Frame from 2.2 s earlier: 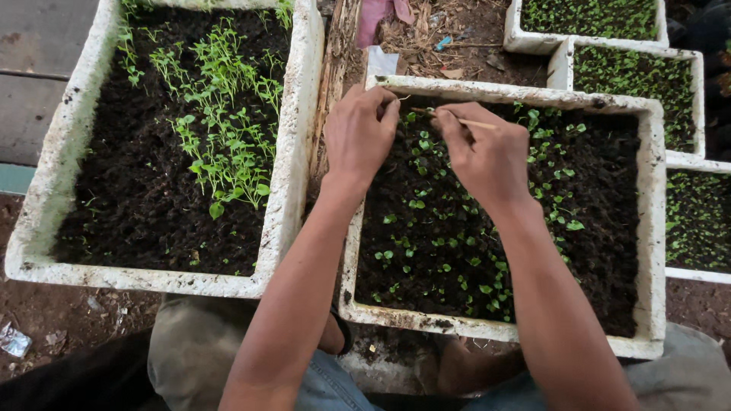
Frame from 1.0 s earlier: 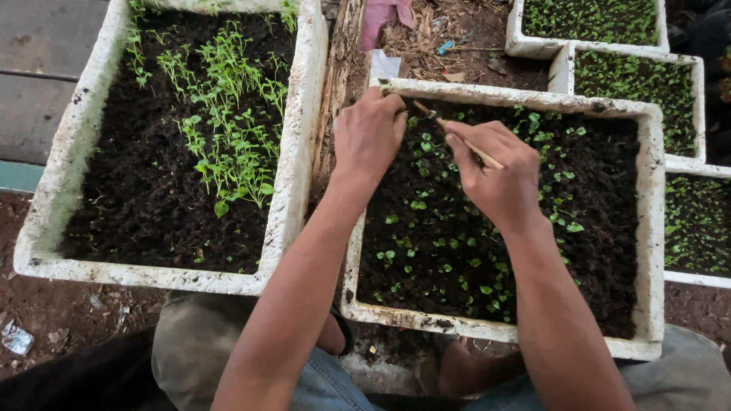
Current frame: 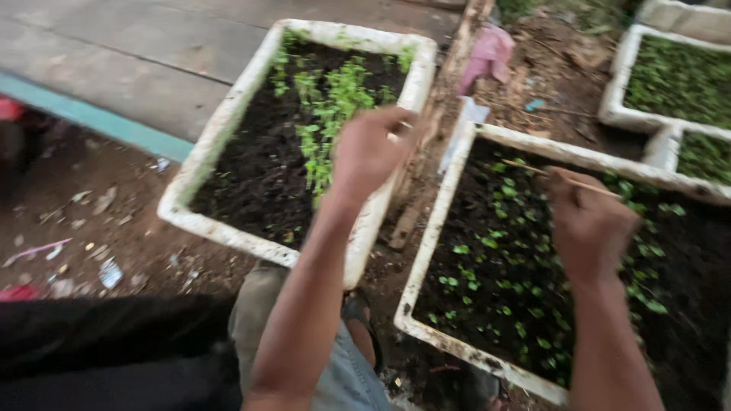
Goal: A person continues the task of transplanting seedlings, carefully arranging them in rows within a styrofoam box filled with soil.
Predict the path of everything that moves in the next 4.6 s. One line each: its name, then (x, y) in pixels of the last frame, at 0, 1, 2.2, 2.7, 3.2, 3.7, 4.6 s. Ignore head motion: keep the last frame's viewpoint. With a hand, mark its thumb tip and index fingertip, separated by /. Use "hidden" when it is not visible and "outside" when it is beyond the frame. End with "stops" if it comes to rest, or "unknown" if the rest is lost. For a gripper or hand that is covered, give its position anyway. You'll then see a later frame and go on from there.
thin wooden stick: (562, 179) (587, 193) (604, 205) (582, 178) (594, 182) (585, 169) (608, 203)
styrofoam box with dense leafy seedlings: (303, 143) (306, 142) (280, 142) stops
left hand: (429, 124)/(423, 119) (413, 122)/(406, 108) (318, 232)/(332, 207) (263, 142)/(267, 135) (299, 173)/(296, 153) (320, 176)/(332, 160) (327, 181)/(324, 180)
right hand: (561, 175)/(548, 177) (579, 186)/(583, 180) (594, 184)/(585, 179) (598, 186)/(585, 188) (601, 196)/(595, 184) (608, 205)/(598, 190) (596, 183)/(584, 177)

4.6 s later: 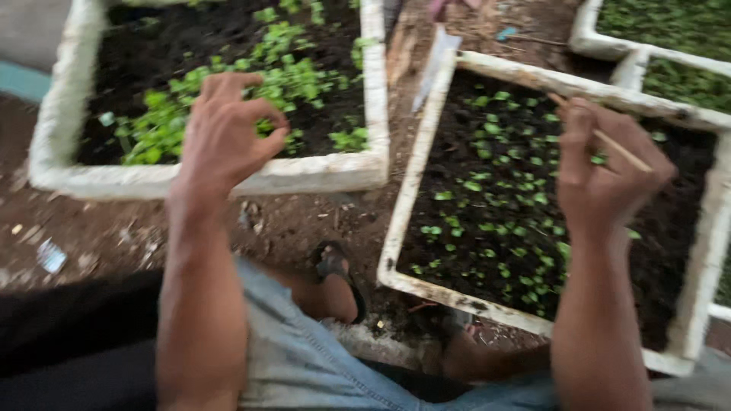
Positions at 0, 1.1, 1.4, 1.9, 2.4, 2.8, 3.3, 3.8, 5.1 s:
thin wooden stick: (598, 132) (591, 129) (585, 134) (533, 132) (501, 130) (565, 128) (562, 136) (542, 140) (485, 151)
small green seedling: hidden hidden (305, 92) (441, 118) (469, 116) (491, 103) (469, 115) hidden hidden
left hand: (284, 131)/(280, 130) (282, 117)/(277, 116) (300, 96)/(296, 94) (434, 116)/(437, 110) (461, 117)/(458, 115) (488, 109)/(487, 107) (463, 126)/(456, 126) (463, 130)/(457, 129) (462, 128)/(463, 119)
right hand: (587, 111)/(573, 105) (576, 107)/(568, 100) (567, 112)/(559, 107) (526, 122)/(518, 123) (486, 123)/(489, 128) (558, 111)/(547, 120) (555, 119)/(546, 123) (534, 128)/(530, 128) (484, 166)/(483, 160)

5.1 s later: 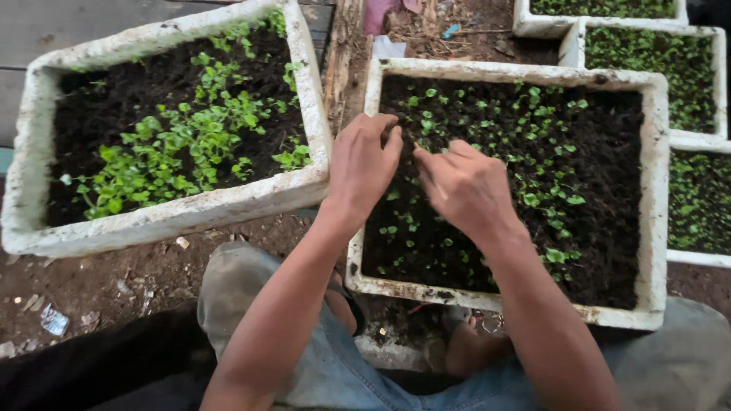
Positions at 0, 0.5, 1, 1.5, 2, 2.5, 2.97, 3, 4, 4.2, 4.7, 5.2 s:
thin wooden stick: (418, 147) (469, 148) (474, 146) (477, 144) (472, 144) (468, 146) (471, 144) (470, 144) (471, 142) (471, 141) (466, 135) (451, 143)
small green seedling: hidden hidden hidden hidden hidden hidden hidden hidden (270, 98) (267, 93) (295, 71) (418, 129)
left hand: (396, 130)/(397, 121) (182, 108)/(184, 106) (231, 166)/(232, 168) (222, 169)/(224, 165) (232, 157)/(232, 153) (261, 140)/(248, 126) (245, 120)/(240, 115) (245, 117)/(239, 109) (265, 104)/(263, 105) (264, 101)/(263, 105) (296, 81)/(296, 77) (424, 136)/(421, 123)
right hand: (419, 161)/(418, 156) (467, 131)/(451, 134) (464, 134)/(461, 130) (469, 131)/(468, 123) (463, 127)/(457, 122) (461, 129)/(456, 128) (465, 130)/(462, 128) (464, 130)/(461, 127) (466, 127)/(461, 133) (470, 124)/(462, 127) (454, 139)/(452, 121) (427, 142)/(430, 133)

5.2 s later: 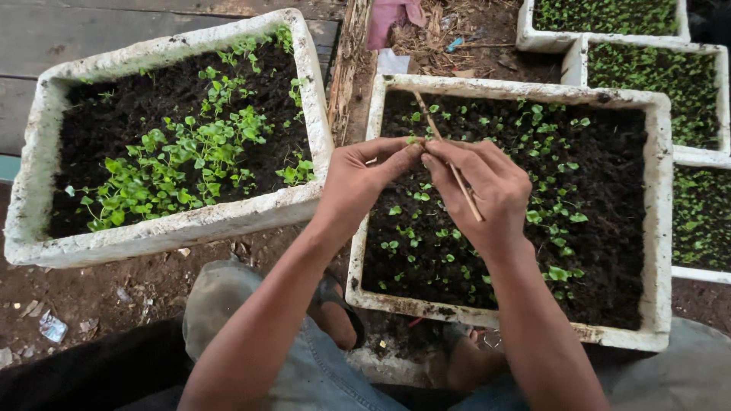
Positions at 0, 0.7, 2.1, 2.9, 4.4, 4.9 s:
thin wooden stick: (448, 156) (440, 156) (440, 153) (440, 185) (463, 178) (468, 176)
small green seedling: (416, 142) (411, 158) (399, 149) (402, 152) hidden hidden
left hand: (422, 148)/(419, 136) (413, 161)/(415, 143) (392, 151)/(392, 151) (398, 154)/(396, 153) (273, 139)/(257, 110) (225, 141)/(225, 137)
right hand: (425, 155)/(427, 146) (425, 159)/(422, 150) (423, 148)/(425, 153) (428, 174)/(425, 172) (450, 168)/(455, 177) (457, 161)/(462, 174)

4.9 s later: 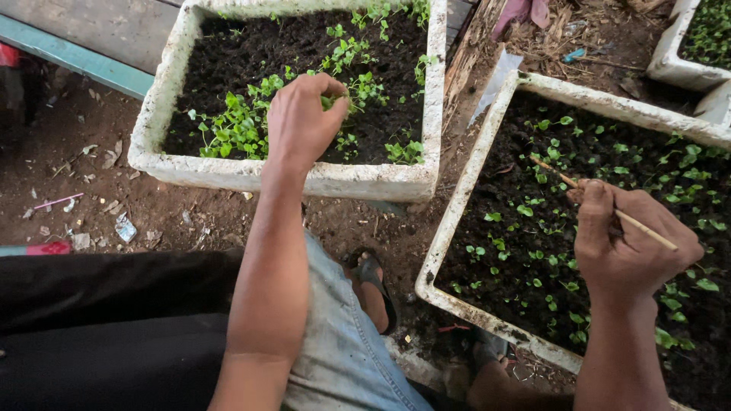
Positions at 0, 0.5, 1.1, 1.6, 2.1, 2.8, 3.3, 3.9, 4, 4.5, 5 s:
thin wooden stick: (603, 202) (599, 203) (601, 202) (604, 201) (606, 200) (609, 199) (613, 197) (582, 175) (577, 177) (570, 183) (514, 310)
small green seedling: hidden hidden hidden hidden (371, 89) (372, 84) (371, 79) (527, 149) (544, 164) (539, 187) hidden
left hand: (343, 100)/(345, 96) (372, 99)/(385, 83) (379, 103)/(384, 85) (368, 104)/(373, 79) (372, 99)/(368, 95) (375, 93)/(367, 95) (371, 90)/(364, 89) (524, 161)/(478, 179) (537, 172)/(535, 170) (542, 202)/(551, 171) (430, 131)/(429, 129)
right hand: (598, 182)/(592, 198) (598, 183)/(589, 192) (594, 186)/(588, 194) (598, 181)/(586, 201) (601, 181)/(591, 186) (604, 179)/(590, 187) (609, 178)/(597, 183) (522, 206)/(556, 165) (545, 191)/(548, 173) (534, 192)/(540, 182) (479, 313)/(447, 288)

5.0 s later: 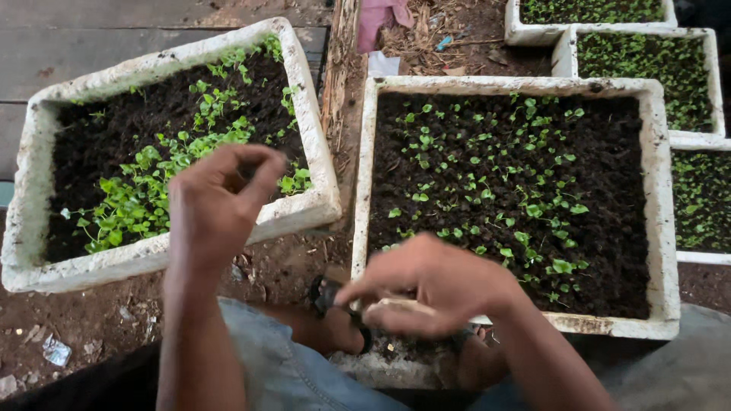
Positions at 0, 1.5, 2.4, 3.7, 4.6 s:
thin wooden stick: (400, 304) (448, 166) (441, 217) (461, 225) (463, 225)
left hand: (280, 165)/(282, 162) (382, 173)/(380, 172) (393, 177)/(387, 180) (232, 144)/(235, 126) (290, 134)/(289, 128)
right hand: (367, 319)/(339, 305) (430, 165)/(431, 165) (430, 218)/(424, 205) (446, 215)/(445, 208) (455, 220)/(450, 208)

